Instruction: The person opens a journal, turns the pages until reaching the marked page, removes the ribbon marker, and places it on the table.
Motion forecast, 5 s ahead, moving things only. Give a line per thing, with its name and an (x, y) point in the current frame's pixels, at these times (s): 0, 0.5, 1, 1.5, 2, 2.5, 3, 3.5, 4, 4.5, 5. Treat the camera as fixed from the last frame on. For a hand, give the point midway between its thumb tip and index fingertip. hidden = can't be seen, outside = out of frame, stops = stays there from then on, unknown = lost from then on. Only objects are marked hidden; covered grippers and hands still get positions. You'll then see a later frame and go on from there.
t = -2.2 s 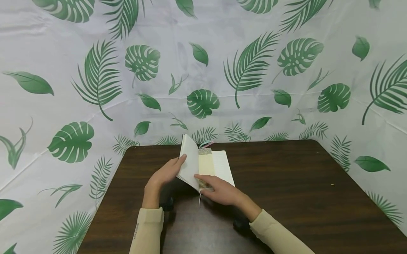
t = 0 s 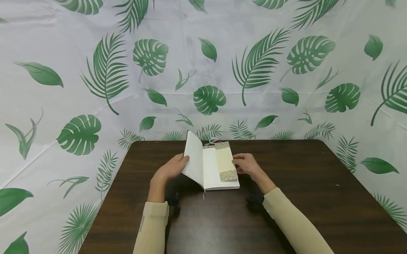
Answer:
cream bookmark with patterned ends and ribbon: (226, 162) (240, 160) (244, 162) stops
right hand: (234, 159) (248, 158) (252, 160) (249, 159) (220, 168) (208, 180) (216, 182) (219, 181) (220, 182) (220, 181) (224, 180)

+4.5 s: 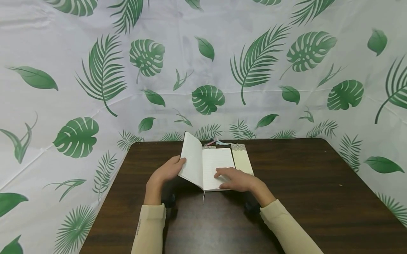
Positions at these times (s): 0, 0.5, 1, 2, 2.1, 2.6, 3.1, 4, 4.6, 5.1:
right hand: (220, 182) (223, 181) (222, 162) (201, 176) (200, 178) (200, 179) (207, 182) (216, 180) (223, 181) (226, 163)

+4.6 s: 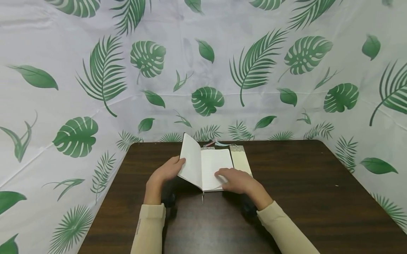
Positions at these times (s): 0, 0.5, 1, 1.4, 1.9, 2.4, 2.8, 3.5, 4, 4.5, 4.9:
right hand: (222, 181) (225, 164) (207, 170) (201, 178) (201, 182) (206, 186) (217, 182) (219, 181) (222, 181) (224, 170) (225, 157)

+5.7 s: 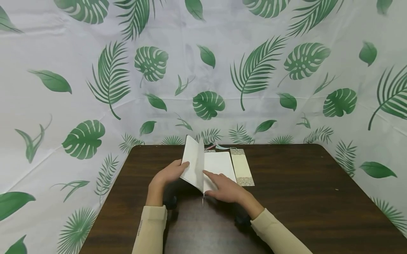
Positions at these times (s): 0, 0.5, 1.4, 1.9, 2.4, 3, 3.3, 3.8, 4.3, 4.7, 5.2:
right hand: (206, 180) (204, 184) (215, 182) (218, 183) (218, 183) (220, 168) (223, 158) (208, 170) (200, 179) (199, 181) (203, 181)

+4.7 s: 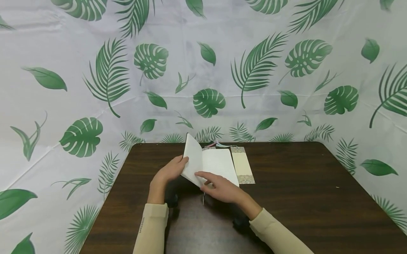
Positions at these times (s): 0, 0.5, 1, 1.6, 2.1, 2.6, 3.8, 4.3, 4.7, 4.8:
right hand: (199, 180) (203, 180) (210, 183) (215, 183) (215, 183) (218, 183) (221, 158) (207, 173) (202, 182) (202, 182)

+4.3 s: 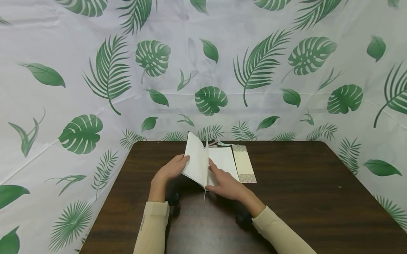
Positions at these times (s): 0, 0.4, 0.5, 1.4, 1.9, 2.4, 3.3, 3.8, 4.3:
right hand: (209, 172) (203, 181) (203, 181) (213, 183) (219, 180) (221, 180) (226, 168) (224, 155) (213, 163)

